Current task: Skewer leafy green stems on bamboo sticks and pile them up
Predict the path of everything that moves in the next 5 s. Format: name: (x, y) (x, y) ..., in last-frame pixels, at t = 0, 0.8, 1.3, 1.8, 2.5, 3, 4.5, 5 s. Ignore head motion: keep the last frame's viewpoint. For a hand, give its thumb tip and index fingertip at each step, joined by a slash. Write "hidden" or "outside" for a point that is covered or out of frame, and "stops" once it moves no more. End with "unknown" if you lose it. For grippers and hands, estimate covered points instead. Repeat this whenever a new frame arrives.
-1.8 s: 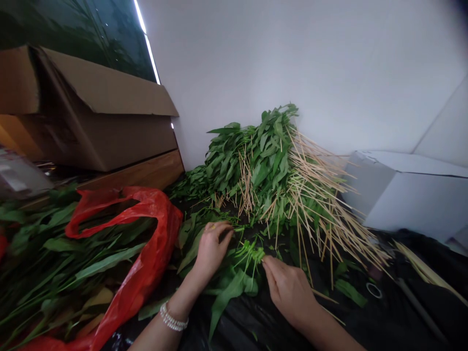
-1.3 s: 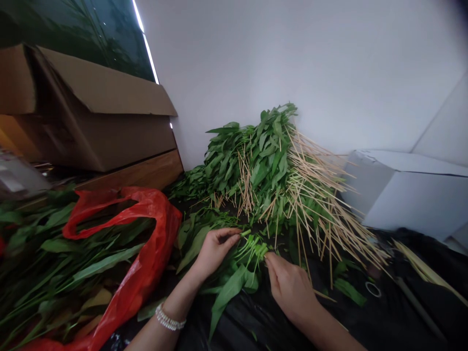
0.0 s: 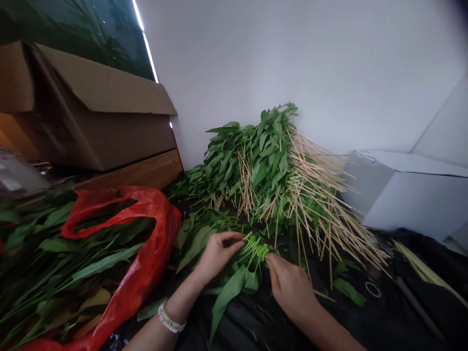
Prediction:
bamboo skewer loaded with greens: (259, 251) (256, 255) (243, 235) (269, 205) (260, 197) (248, 190) hidden hidden
leafy green stem: (241, 244) (240, 248) (226, 230) hidden hidden hidden hidden hidden
left hand: (245, 242)/(247, 238) (243, 246)/(242, 244) (224, 223)/(225, 221) (231, 237)/(226, 212) (232, 245)/(237, 233) (230, 247)/(236, 234) (232, 244)/(237, 233) (231, 235)/(236, 228)
right hand: (273, 263)/(267, 268) (271, 268)/(261, 265) (276, 259)/(269, 251) (297, 240)/(292, 234) (290, 218)/(283, 219) (287, 209)/(276, 208) unknown

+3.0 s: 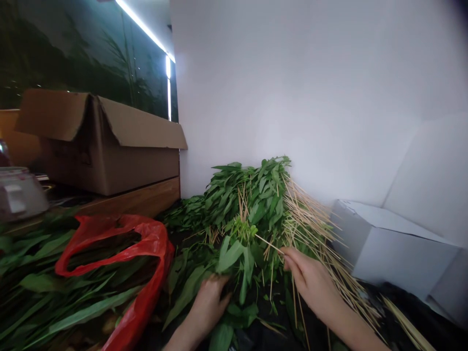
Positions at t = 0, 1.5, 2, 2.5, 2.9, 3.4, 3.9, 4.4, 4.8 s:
thin bamboo skewer: hidden hidden hidden hidden (296, 327) (296, 327) (292, 319) (345, 305) (327, 320)
thin bamboo skewer: hidden hidden hidden hidden hidden hidden (284, 330) (354, 323) (333, 334)
left hand: (226, 294)/(233, 279) (229, 291)/(234, 278) (229, 280)/(235, 272) (230, 268)/(232, 260) outside outside outside outside outside

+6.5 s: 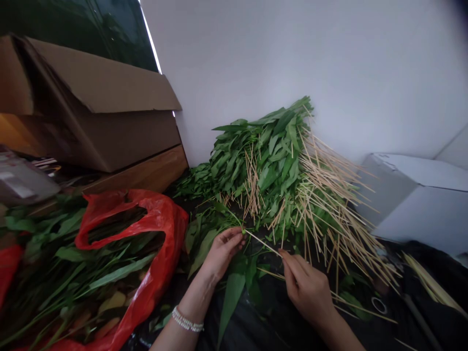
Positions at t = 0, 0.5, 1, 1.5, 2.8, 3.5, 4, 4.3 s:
thin bamboo skewer: (273, 251) (280, 248) (296, 242) (276, 247) (269, 254) (265, 254) (277, 253) (275, 255)
leafy green stem: (233, 216) (274, 236) (259, 237) (244, 263) (240, 265) (247, 268) (258, 290) (246, 285)
left hand: (243, 236)/(242, 231) (240, 233)/(236, 233) (230, 226)/(228, 222) (233, 228)/(234, 222) (244, 238)/(242, 235) (256, 249)/(254, 247) (248, 239)/(250, 239) (248, 250)/(253, 247)
right hand: (286, 265)/(279, 252) (293, 265)/(287, 251) (304, 258)/(300, 248) (291, 264)/(283, 249) (286, 268)/(274, 254) (283, 271)/(271, 256) (288, 268)/(283, 260) (286, 269)/(279, 261)

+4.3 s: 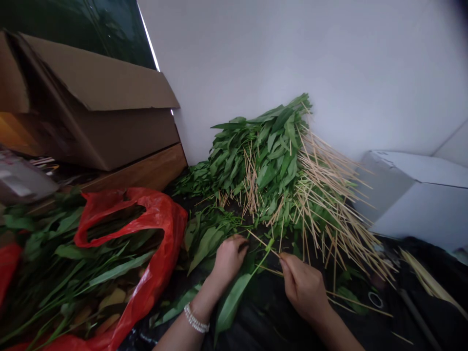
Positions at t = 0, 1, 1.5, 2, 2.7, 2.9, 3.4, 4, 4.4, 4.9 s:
leafy green stem: (245, 281) (241, 271) (241, 271) (241, 272) (241, 273) (240, 273) (243, 277) (244, 278) (245, 282) (245, 282)
leafy green stem: hidden (237, 238) (238, 238) (238, 238) (242, 234) (243, 234) (255, 244) (257, 253) (254, 263) (253, 264)
left hand: (247, 247)/(252, 244) (244, 234)/(244, 228) (245, 234)/(245, 230) (245, 234)/(246, 230) (246, 236)/(244, 236) (246, 236)/(244, 237) (255, 246)/(255, 245) (258, 245)/(261, 249) (268, 256)/(267, 254) (265, 258)/(261, 241)
right hand: (284, 265)/(277, 257) (282, 264)/(273, 252) (281, 264)/(274, 251) (282, 264)/(273, 251) (281, 264)/(273, 253) (281, 264)/(272, 253) (280, 265)/(271, 253) (280, 264)/(271, 256) (276, 268)/(270, 265) (278, 268)/(269, 261)

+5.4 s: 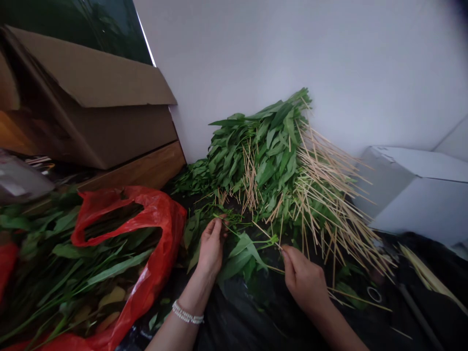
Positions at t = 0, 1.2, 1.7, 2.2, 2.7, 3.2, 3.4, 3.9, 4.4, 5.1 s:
thin bamboo skewer: (276, 244) (269, 247) (268, 248) (268, 249) (269, 250) (268, 251) (269, 251) (266, 251) (258, 262) (258, 263)
leafy green stem: (252, 250) (245, 260) (245, 260) (245, 260) (245, 262) (244, 263) (244, 264) (243, 269) hidden hidden
leafy green stem: (223, 224) (240, 226) (241, 228) (241, 228) (243, 229) (243, 229) (244, 229) (258, 245) (251, 263) hidden
left hand: (222, 219)/(224, 216) (241, 230)/(240, 225) (242, 231)/(240, 226) (243, 232)/(241, 227) (244, 234)/(241, 229) (243, 232)/(241, 231) (244, 233)/(243, 231) (260, 249)/(259, 245) (260, 254)/(260, 246) (254, 255)/(254, 254)
right hand: (287, 256)/(281, 249) (281, 260)/(273, 253) (280, 261)/(272, 254) (280, 260)/(272, 254) (280, 261)/(272, 254) (280, 262)/(271, 255) (279, 262)/(271, 255) (279, 263)/(270, 257) (273, 274)/(265, 268) (271, 273)/(263, 266)

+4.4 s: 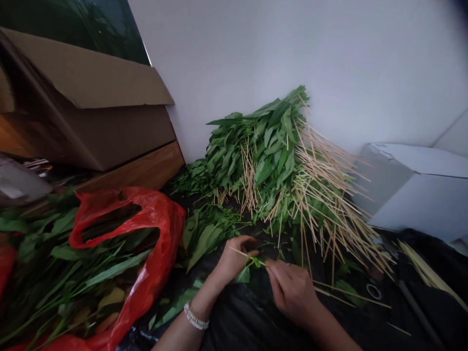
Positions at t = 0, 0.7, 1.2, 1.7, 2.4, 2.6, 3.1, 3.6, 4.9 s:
thin bamboo skewer: (257, 261) (257, 262) (259, 260) (263, 254) (264, 253) (267, 249) stops
leafy green stem: hidden hidden hidden (228, 219) (225, 216) (228, 226) (239, 228) (241, 229) (223, 226)
left hand: (259, 253)/(259, 245) (253, 254)/(253, 253) (249, 246)/(249, 246) (233, 223)/(235, 216) (227, 221)/(234, 216) (218, 219)/(218, 214) (242, 229)/(244, 228) (246, 231)/(245, 226) (245, 235)/(247, 229)
right hand: (272, 273)/(264, 267) (270, 272)/(262, 265) (271, 270)/(262, 263) (274, 265)/(267, 259) (275, 264)/(268, 259) (278, 261)/(271, 255) stops

